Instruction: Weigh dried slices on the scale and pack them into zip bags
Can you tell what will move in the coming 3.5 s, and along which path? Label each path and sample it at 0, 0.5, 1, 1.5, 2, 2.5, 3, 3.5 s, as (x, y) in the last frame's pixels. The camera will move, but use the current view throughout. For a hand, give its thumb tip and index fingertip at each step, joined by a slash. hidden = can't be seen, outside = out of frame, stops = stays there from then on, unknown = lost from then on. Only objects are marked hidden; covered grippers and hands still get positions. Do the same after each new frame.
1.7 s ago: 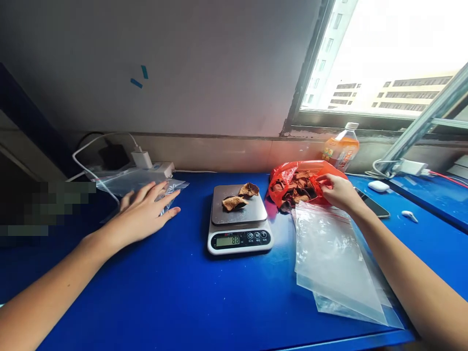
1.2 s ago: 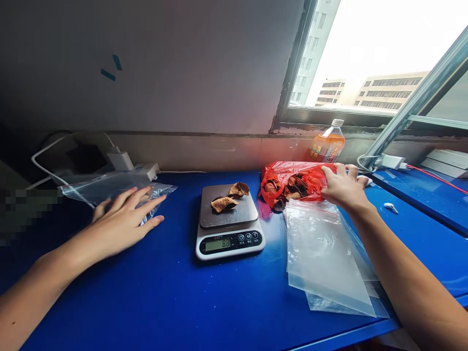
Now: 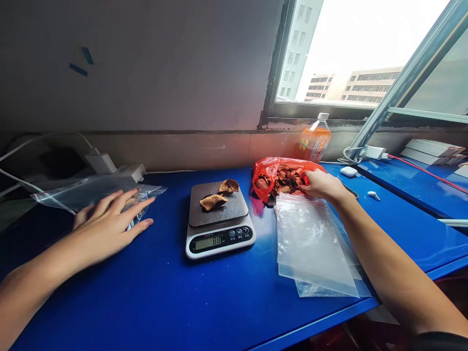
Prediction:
stack of empty clear zip bags: (313, 244) (313, 244) (313, 244) (313, 244) (313, 244) (313, 244) (308, 253) (306, 247)
left hand: (147, 212)/(149, 198) (148, 212)/(150, 198) (149, 212)/(151, 197) (149, 212)/(151, 198) (146, 209)/(151, 198) (146, 208)/(151, 198) (146, 211)/(153, 198) (179, 190)/(183, 170)

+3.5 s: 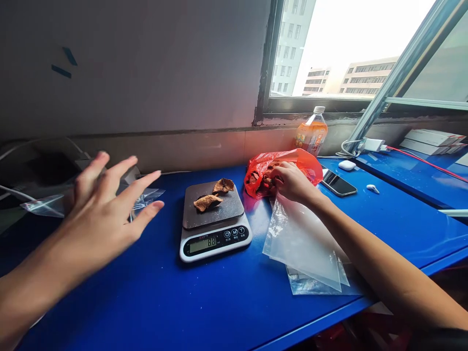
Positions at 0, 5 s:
stack of empty clear zip bags: (303, 244) (321, 252)
left hand: (168, 192)/(173, 171) (290, 175)/(290, 177)
right hand: (276, 180)/(271, 182) (330, 170)/(312, 161)

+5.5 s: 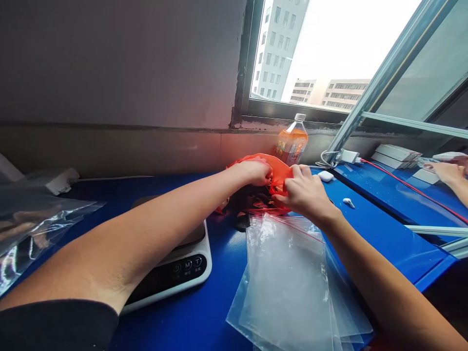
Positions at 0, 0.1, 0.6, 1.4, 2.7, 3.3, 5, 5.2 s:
red plastic bag of dried slices: (262, 182) (264, 183) (271, 198) (257, 192) (254, 195) stops
small triangular dried slice: hidden hidden hidden (141, 209) (134, 201) (130, 200) (78, 235) (78, 235)
left hand: (270, 185)/(267, 183) (274, 185)/(271, 182) (270, 177)/(274, 180) (128, 206)/(135, 210) (107, 206)/(129, 199) (119, 200)/(131, 201) unknown
right hand: (278, 191)/(287, 193) (284, 187)/(290, 192) (295, 175)/(296, 176) (278, 187)/(282, 189) (282, 184)/(286, 186) (256, 210)/(262, 210) unknown

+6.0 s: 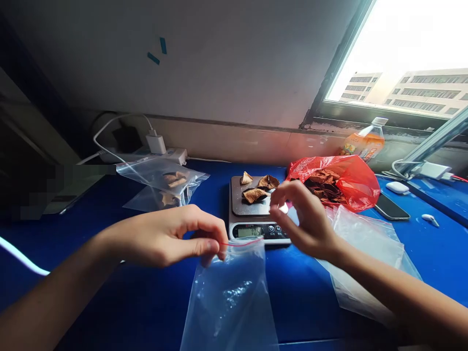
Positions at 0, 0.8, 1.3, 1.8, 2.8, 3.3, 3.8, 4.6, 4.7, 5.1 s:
long tan dried slice: (254, 195) (254, 195) (254, 195) (252, 200) (217, 309) (217, 293) (235, 263) (238, 292) (240, 310) (247, 313)
curled brown dried slice: (268, 182) (267, 206) (234, 350) outside outside (222, 341) (239, 297) (241, 338) outside outside
small triangular dried slice: (246, 178) (246, 178) (246, 178) (246, 178) (245, 177) (229, 250) hidden hidden hidden hidden
clear zip bag with red seal: (230, 302) (239, 315) (233, 314) (231, 315) (219, 323) (218, 303) (238, 258) (242, 296) (240, 316) (244, 325)
left hand: (220, 249)/(216, 267) (227, 260)/(231, 278) (226, 252)/(229, 268) (227, 250)/(229, 266) (223, 235)/(225, 245) (217, 222)/(222, 232) (221, 201)/(224, 191) (232, 216)/(231, 214) (238, 224)/(238, 225) (249, 231)/(246, 231)
right hand: (271, 207)/(276, 203) (287, 201)/(282, 204) (255, 193)/(255, 181) (251, 203)/(252, 203) (243, 180)/(239, 170) (250, 206)/(240, 198) (268, 214)/(262, 203) (260, 228)/(252, 209) (255, 236)/(249, 228) (256, 239)/(258, 234)

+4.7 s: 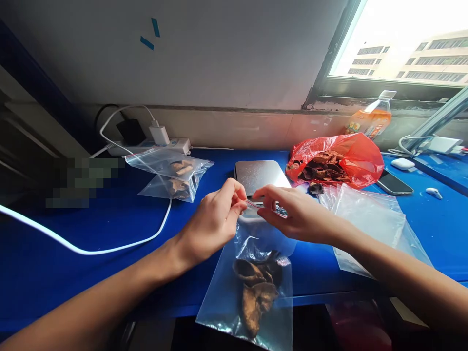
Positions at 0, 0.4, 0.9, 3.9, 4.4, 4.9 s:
clear zip bag with red seal: (250, 275) (254, 280) (250, 274) (207, 180) stops
left hand: (243, 201)/(244, 202) (255, 206)/(252, 206) (252, 198)/(253, 209) (209, 189)/(214, 167) (209, 190)/(214, 167) (209, 191)/(217, 170)
right hand: (260, 211)/(254, 204) (261, 213)/(263, 208) (260, 208)/(267, 207) unknown

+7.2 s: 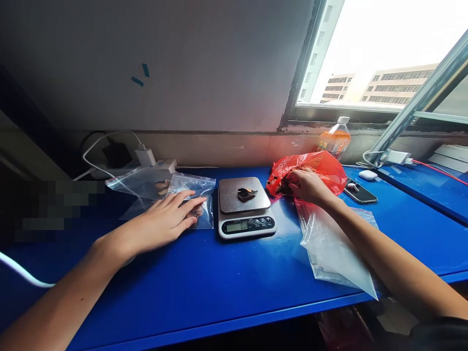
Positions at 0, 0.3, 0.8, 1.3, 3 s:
dark broad dried slice: hidden (293, 177) (285, 180) (249, 189) (249, 189)
right hand: (292, 186)/(290, 187) (302, 172)/(298, 168) (291, 173)/(292, 171) (252, 180)/(249, 183) (349, 179)/(344, 176)

